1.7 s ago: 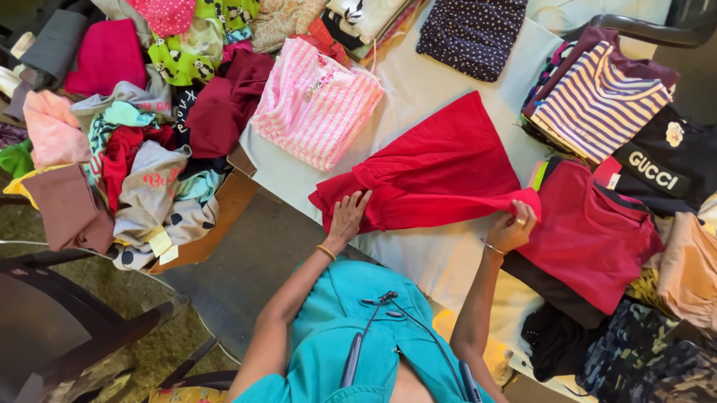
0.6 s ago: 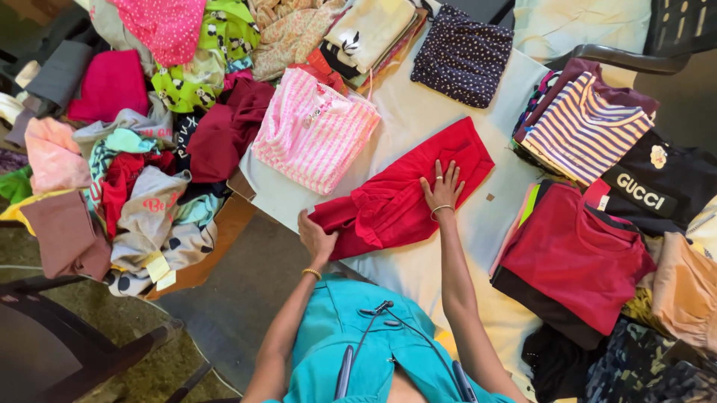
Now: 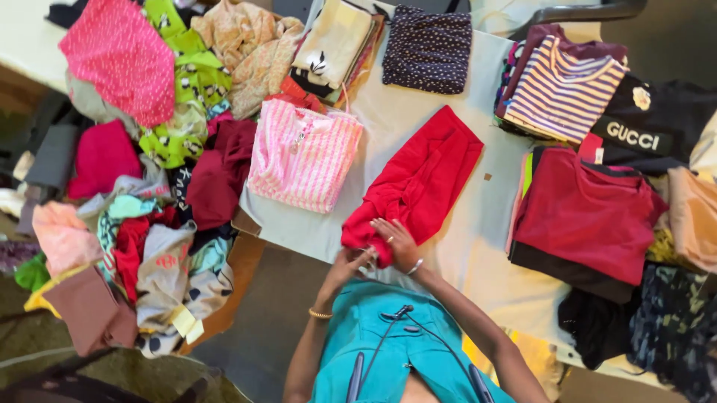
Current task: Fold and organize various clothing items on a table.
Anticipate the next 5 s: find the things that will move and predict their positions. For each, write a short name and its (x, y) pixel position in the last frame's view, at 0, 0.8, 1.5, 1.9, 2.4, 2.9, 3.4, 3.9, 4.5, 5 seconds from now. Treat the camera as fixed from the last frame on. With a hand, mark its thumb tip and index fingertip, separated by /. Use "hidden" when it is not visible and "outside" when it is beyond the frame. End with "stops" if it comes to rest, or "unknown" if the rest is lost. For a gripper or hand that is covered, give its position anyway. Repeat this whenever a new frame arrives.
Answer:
red smocked top: (414, 188) (432, 200) (427, 207) (425, 206) (417, 209) (409, 223) (407, 221) (401, 225) (414, 221) (417, 221)
left hand: (363, 249)/(363, 247) (401, 194)/(408, 202) (412, 204)/(405, 180) (411, 208)/(392, 186) (390, 216)/(407, 210) (384, 262)/(390, 261) (385, 272)/(393, 267) (393, 274)/(392, 274) stops
right hand: (381, 244)/(374, 222) (451, 204)/(449, 196) (446, 210)/(459, 207) (446, 211)/(458, 209) (435, 222)/(437, 222) (437, 191)/(449, 183) (407, 211)/(414, 196) (385, 212)/(385, 185) (485, 195)/(493, 187) (460, 201)/(498, 200)

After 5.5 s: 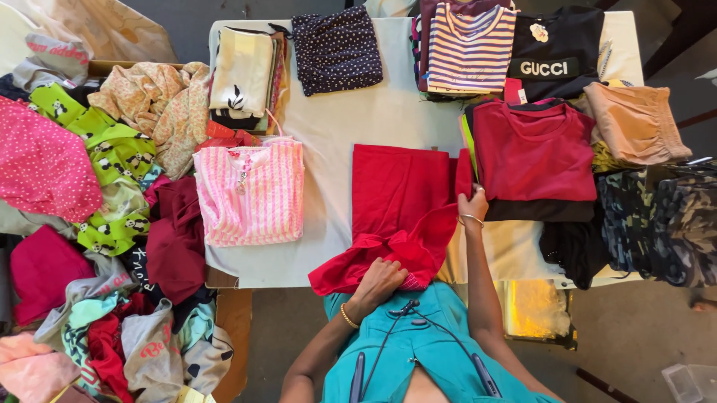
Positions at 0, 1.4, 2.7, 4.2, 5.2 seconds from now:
red smocked top: (398, 213) (402, 206) (407, 199) stops
left hand: (398, 277)/(398, 277) (407, 258)/(415, 250) (374, 211)/(361, 205) (379, 196)/(368, 186) (376, 220)/(354, 210)
right hand: (465, 195)/(477, 182) (404, 214)/(414, 183) (439, 208)/(431, 205) (445, 197)/(452, 193) (442, 217)/(466, 208)

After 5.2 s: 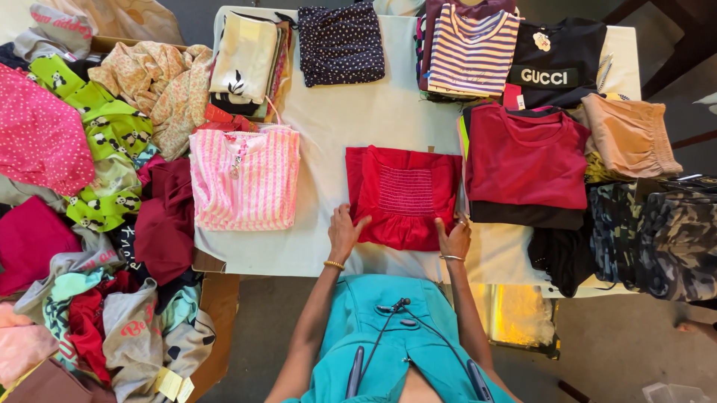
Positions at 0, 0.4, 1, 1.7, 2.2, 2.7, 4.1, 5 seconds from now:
red smocked top: (403, 198) (402, 199) (402, 196) (391, 249) (500, 230) (543, 155) (542, 169) (542, 172)
left hand: (370, 217)/(348, 205) (370, 185)/(361, 180) (377, 211)/(351, 198) (356, 251)/(359, 242) (461, 248)/(449, 214) (512, 172)/(496, 151) (555, 152)/(544, 122) (454, 205)/(438, 190)
right hand: (435, 218)/(459, 211) (435, 194)/(446, 187) (431, 203)/(458, 205) (433, 255)/(432, 245) (571, 231)/(572, 212) (606, 165)/(611, 152) (565, 141)/(590, 120) (567, 141)/(596, 125)

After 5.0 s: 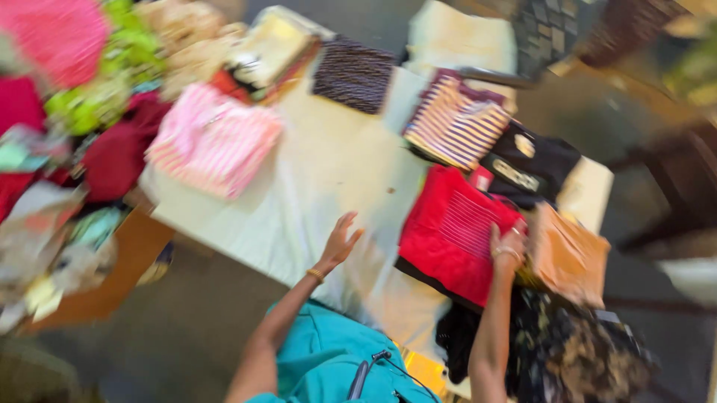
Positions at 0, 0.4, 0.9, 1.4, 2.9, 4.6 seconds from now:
mint green printed T-shirt: (22, 151) (22, 151) (22, 151) (36, 180) (230, 195) (302, 317)
left hand: (362, 230)/(356, 212) (261, 251)/(262, 248) (91, 188)/(93, 187) (72, 163)/(48, 155) (158, 113)/(165, 101) (259, 287)/(279, 275)
right hand: (493, 222)/(525, 220) (332, 231)/(349, 207) (315, 197)/(330, 185) (311, 195)/(324, 188) (281, 230)/(286, 228) unknown

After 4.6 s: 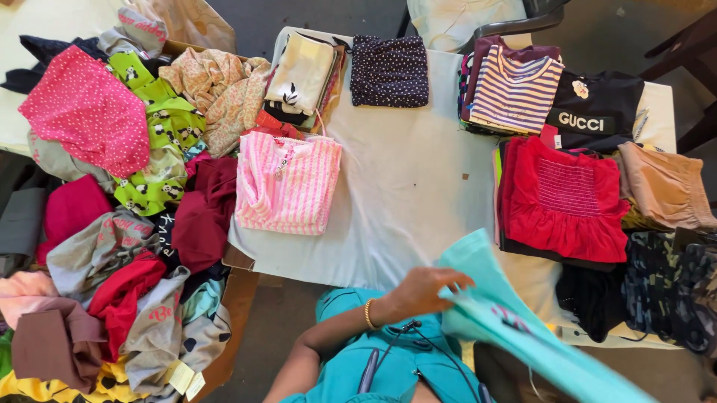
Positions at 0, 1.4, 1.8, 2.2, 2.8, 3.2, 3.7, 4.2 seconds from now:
mint green printed T-shirt: (510, 319) (391, 172) (407, 191) (441, 224) (460, 137) (424, 120) (385, 191) (386, 184)
left hand: (450, 305)/(470, 287) (365, 223)/(361, 208) (340, 217)/(344, 210) (264, 240)/(267, 235) (323, 46)/(301, 35) (252, 108)/(252, 103) (257, 269)/(259, 258) (272, 207)/(267, 196)

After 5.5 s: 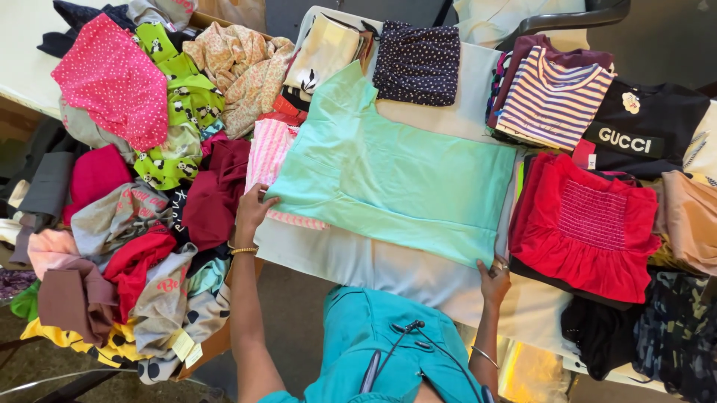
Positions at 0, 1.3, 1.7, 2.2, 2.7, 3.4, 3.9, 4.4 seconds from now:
mint green printed T-shirt: (392, 179) (389, 217) (395, 207) (396, 198) (379, 194) (373, 194) (372, 196) (443, 235)
left hand: (280, 201)/(269, 190) (366, 108)/(369, 104) (368, 107)/(367, 107) (329, 154)/(328, 155) (309, 127)/(291, 124) (454, 276)/(459, 251) (466, 264)/(467, 257) (527, 326)/(528, 314)
right hand: (477, 260)/(495, 255) (510, 183)/(511, 174) (510, 181)/(507, 177) (496, 214)/(494, 210) (483, 185)/(492, 173) (474, 187)/(486, 184) (477, 186)/(487, 179) (586, 215)/(598, 203)

